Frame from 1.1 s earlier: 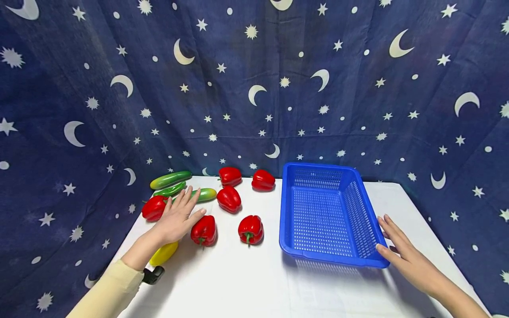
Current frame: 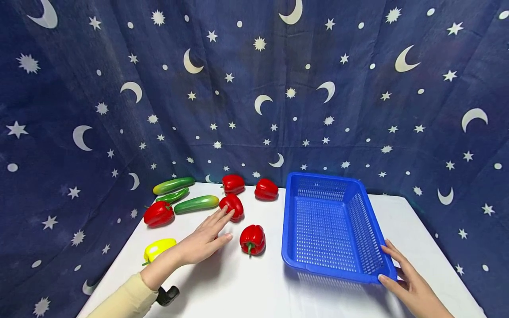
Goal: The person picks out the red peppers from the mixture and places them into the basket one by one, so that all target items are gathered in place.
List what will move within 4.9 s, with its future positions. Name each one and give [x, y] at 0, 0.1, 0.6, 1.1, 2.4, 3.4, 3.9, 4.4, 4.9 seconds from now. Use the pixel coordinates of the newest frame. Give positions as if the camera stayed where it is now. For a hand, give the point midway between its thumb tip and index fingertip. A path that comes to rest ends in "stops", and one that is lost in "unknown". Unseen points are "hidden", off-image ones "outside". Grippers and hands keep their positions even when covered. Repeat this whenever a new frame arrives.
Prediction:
left hand: [234, 225] [235, 226] [249, 233] [252, 233] [255, 235] stops
right hand: [382, 260] [382, 262] [385, 268] [388, 271] [387, 270] [388, 272] [388, 271] [388, 274] [388, 276]

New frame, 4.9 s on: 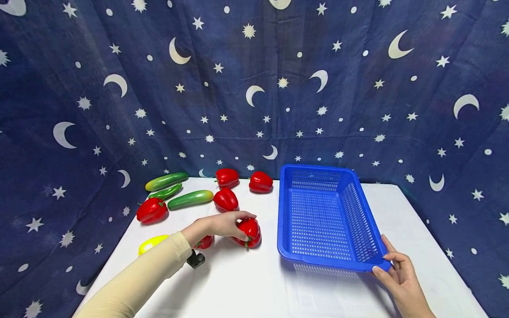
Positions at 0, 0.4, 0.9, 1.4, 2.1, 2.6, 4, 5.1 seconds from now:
red bell pepper: [247, 231] [250, 216] [263, 189] [300, 174] [335, 181] [337, 188] [335, 197] [335, 195]
left hand: [253, 230] [253, 213] [265, 182] [302, 169] [339, 177] [339, 183] [336, 194] [335, 190]

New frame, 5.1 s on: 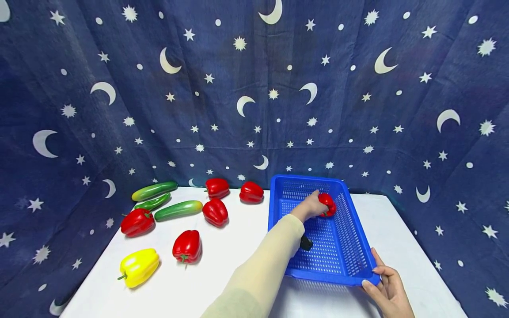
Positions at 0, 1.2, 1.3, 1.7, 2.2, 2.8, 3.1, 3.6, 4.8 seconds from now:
left hand: [325, 201] [329, 177] [327, 177] [311, 182] [277, 187] [231, 198] [212, 203] [196, 222] [191, 246]

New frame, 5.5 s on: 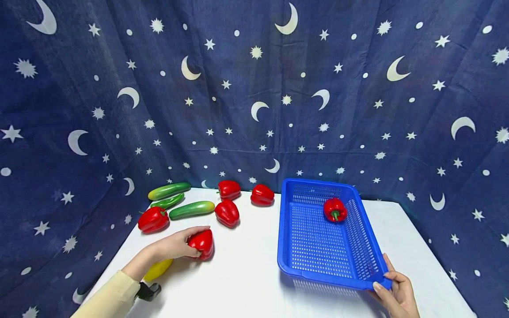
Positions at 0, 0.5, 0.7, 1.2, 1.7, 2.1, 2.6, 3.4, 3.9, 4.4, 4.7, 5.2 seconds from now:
red bell pepper: [200, 244] [201, 244] [201, 244] [201, 244] [201, 243] [201, 243] [206, 235] [235, 213] [254, 204] [272, 193] [285, 190] [301, 188]
left hand: [205, 244] [203, 245] [203, 246] [203, 244] [204, 244] [204, 244] [208, 234] [236, 212] [254, 202] [275, 191] [288, 187] [304, 186]

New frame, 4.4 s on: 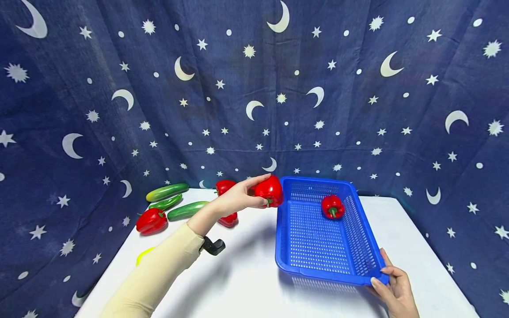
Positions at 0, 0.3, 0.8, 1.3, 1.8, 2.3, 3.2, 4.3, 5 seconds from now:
red bell pepper: [268, 192] [281, 188] [297, 185] [305, 181] [316, 180] [319, 188] [314, 198] [311, 205] [311, 206]
left hand: [271, 189] [284, 185] [300, 183] [310, 179] [320, 178] [324, 184] [318, 195] [315, 203] [313, 202]

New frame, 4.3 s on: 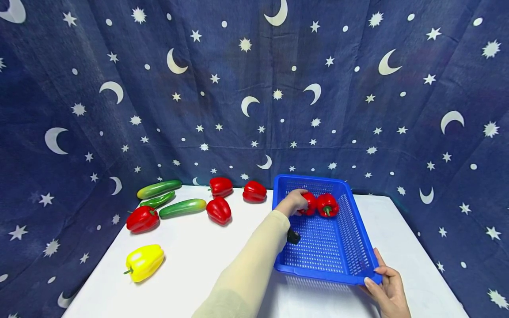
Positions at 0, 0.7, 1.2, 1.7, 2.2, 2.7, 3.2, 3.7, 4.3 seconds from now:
left hand: [310, 202] [308, 200] [308, 192] [315, 183] [313, 181] [305, 180] [288, 186] [257, 184] [226, 188]

